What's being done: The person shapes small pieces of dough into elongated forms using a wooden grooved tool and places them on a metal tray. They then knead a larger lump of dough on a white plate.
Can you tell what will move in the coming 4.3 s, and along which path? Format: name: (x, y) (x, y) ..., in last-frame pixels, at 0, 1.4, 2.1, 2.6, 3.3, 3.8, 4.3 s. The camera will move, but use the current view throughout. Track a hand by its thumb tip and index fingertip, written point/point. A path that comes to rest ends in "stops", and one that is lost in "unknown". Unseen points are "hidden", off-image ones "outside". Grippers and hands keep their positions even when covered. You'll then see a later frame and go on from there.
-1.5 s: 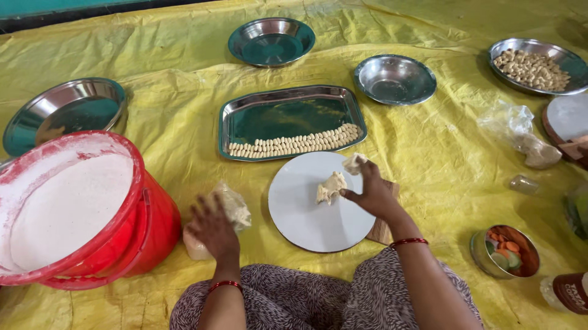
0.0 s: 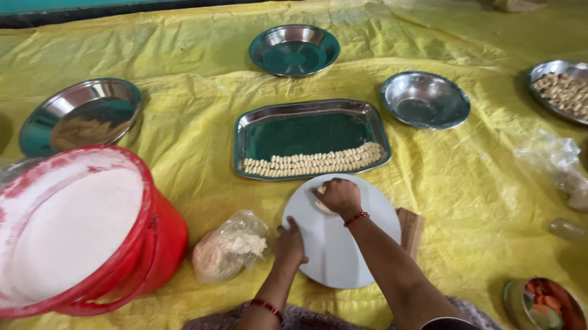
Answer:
lump of pale dough: (324, 200) (356, 240) (315, 205) (350, 241) (322, 200) (358, 247) (324, 202)
left hand: (303, 259)/(286, 216) (305, 256)/(278, 212) (298, 259)/(274, 212) (296, 244)/(292, 227) (293, 260)/(295, 233) (293, 265)/(293, 224) (291, 260)/(294, 220)
right hand: (311, 192)/(325, 191) (361, 236)/(361, 228) (298, 197)/(310, 193) (354, 242)/(359, 222) (307, 201)/(318, 196) (363, 259)/(366, 224) (325, 191)/(325, 189)

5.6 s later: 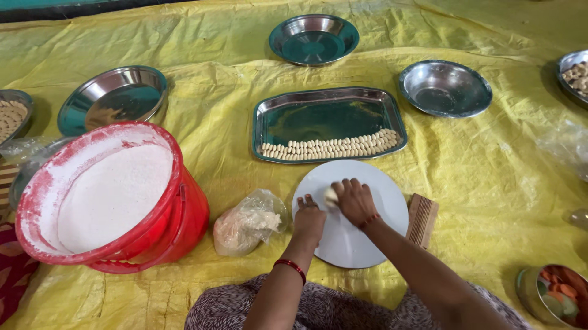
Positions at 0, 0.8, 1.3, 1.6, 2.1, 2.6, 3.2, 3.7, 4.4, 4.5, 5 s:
lump of pale dough: (332, 196) (344, 185) (355, 203) (370, 215) (340, 187) (372, 210) (330, 188) (349, 208) (327, 176) (327, 183) (357, 201)
left hand: (309, 240)/(320, 210) (309, 242)/(314, 202) (310, 242)/(314, 212) (312, 243)/(315, 205) (306, 243)/(311, 210) (313, 242)/(315, 203) (307, 235)/(314, 220) (311, 219)/(317, 207) (303, 239)/(312, 213) stops
right hand: (330, 200)/(339, 189) (348, 183)/(344, 181) (372, 227)/(350, 213) (357, 220)/(373, 198) (325, 171)/(336, 174) (381, 213)/(388, 197) (317, 172)/(330, 178) (373, 237)/(345, 219) (328, 171)/(326, 171) (333, 184)/(322, 181) (348, 207)/(367, 189)

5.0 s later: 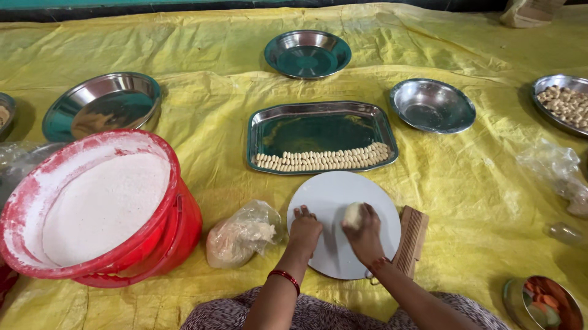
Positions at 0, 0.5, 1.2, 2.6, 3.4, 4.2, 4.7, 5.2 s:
lump of pale dough: (354, 217) (339, 192) (350, 216) (335, 208) (340, 218) (354, 212) (327, 214) (323, 208)
left hand: (302, 253)/(309, 225) (305, 235)/(309, 216) (303, 252)/(311, 219) (304, 239)/(308, 218) (301, 254)/(308, 214) (301, 254)/(309, 214) (303, 254)/(316, 220) (301, 251)/(314, 222)
right hand: (345, 223)/(363, 206) (330, 175)/(343, 180) (336, 222)/(351, 205) (337, 193)/(330, 192) (343, 222)/(340, 210) (359, 235)/(364, 204) (338, 233)/(338, 203) (335, 230)/(330, 201)

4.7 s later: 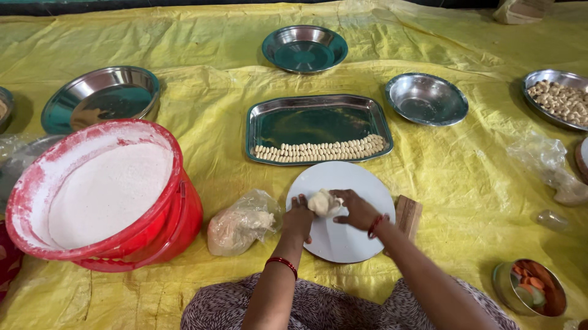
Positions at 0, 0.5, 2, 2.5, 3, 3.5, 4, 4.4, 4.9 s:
lump of pale dough: (324, 204) (321, 198) (347, 208) (339, 208) (342, 201) (335, 186) (345, 201) (342, 207) (326, 185)
left hand: (301, 242)/(314, 210) (299, 239)/(312, 212) (301, 240)/(307, 200) (299, 242)/(307, 201) (304, 221)/(307, 200) (292, 235)/(310, 200) (301, 227)/(309, 203) (307, 214)/(310, 202) (295, 233)/(309, 197)
right hand: (335, 221)/(335, 193) (333, 219)/(327, 190) (351, 205)/(354, 201) (342, 205)/(338, 197) (343, 209)/(337, 191) (333, 182)/(330, 179) (343, 220)/(332, 197) (342, 218)/(351, 190) (320, 171)/(334, 151)

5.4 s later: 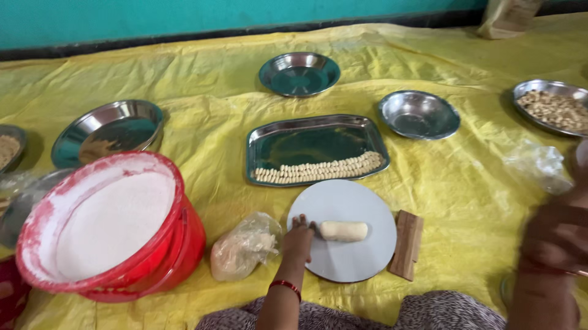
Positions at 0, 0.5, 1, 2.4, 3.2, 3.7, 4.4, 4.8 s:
lump of pale dough: (344, 231) (344, 231) (342, 201) hidden (350, 225) (328, 205) (352, 214) (359, 234)
left hand: (301, 259)/(312, 221) (300, 259)/(311, 220) (305, 260)/(314, 218) (302, 261)/(309, 222) (307, 258)/(315, 220) (306, 241)/(313, 219) (300, 246)/(312, 220) (302, 255)/(311, 223)
right hand: (527, 175)/(492, 140) (418, 210)/(403, 192) (314, 195)/(324, 172) (328, 212)/(336, 213) (352, 240)/(348, 211) (333, 202)/(334, 201) (351, 211)/(354, 194) (361, 228)/(349, 210)

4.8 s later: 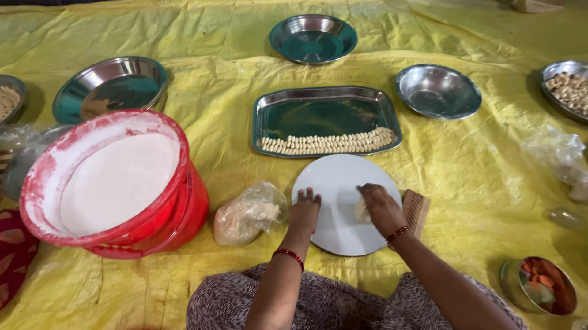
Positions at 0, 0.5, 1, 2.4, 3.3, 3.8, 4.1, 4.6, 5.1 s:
lump of pale dough: (364, 210) (366, 219) (340, 190) (335, 198) (330, 186) (351, 217) (340, 207) (346, 199) (353, 204)
left hand: (305, 226)/(316, 196) (303, 225)/(320, 193) (309, 236)/(318, 195) (308, 238)/(317, 195) (306, 237)/(319, 194) (305, 237)/(319, 193) (308, 236)/(320, 193) (314, 232)/(319, 195) (432, 318)/(414, 308)
right hand: (366, 204)/(356, 186) (390, 225)/(368, 200) (340, 175)/(336, 174) (340, 189)/(339, 184) (331, 180)/(334, 177) (362, 222)/(350, 204) (337, 221)/(331, 202) (357, 211)/(355, 183) (408, 210)/(404, 200)

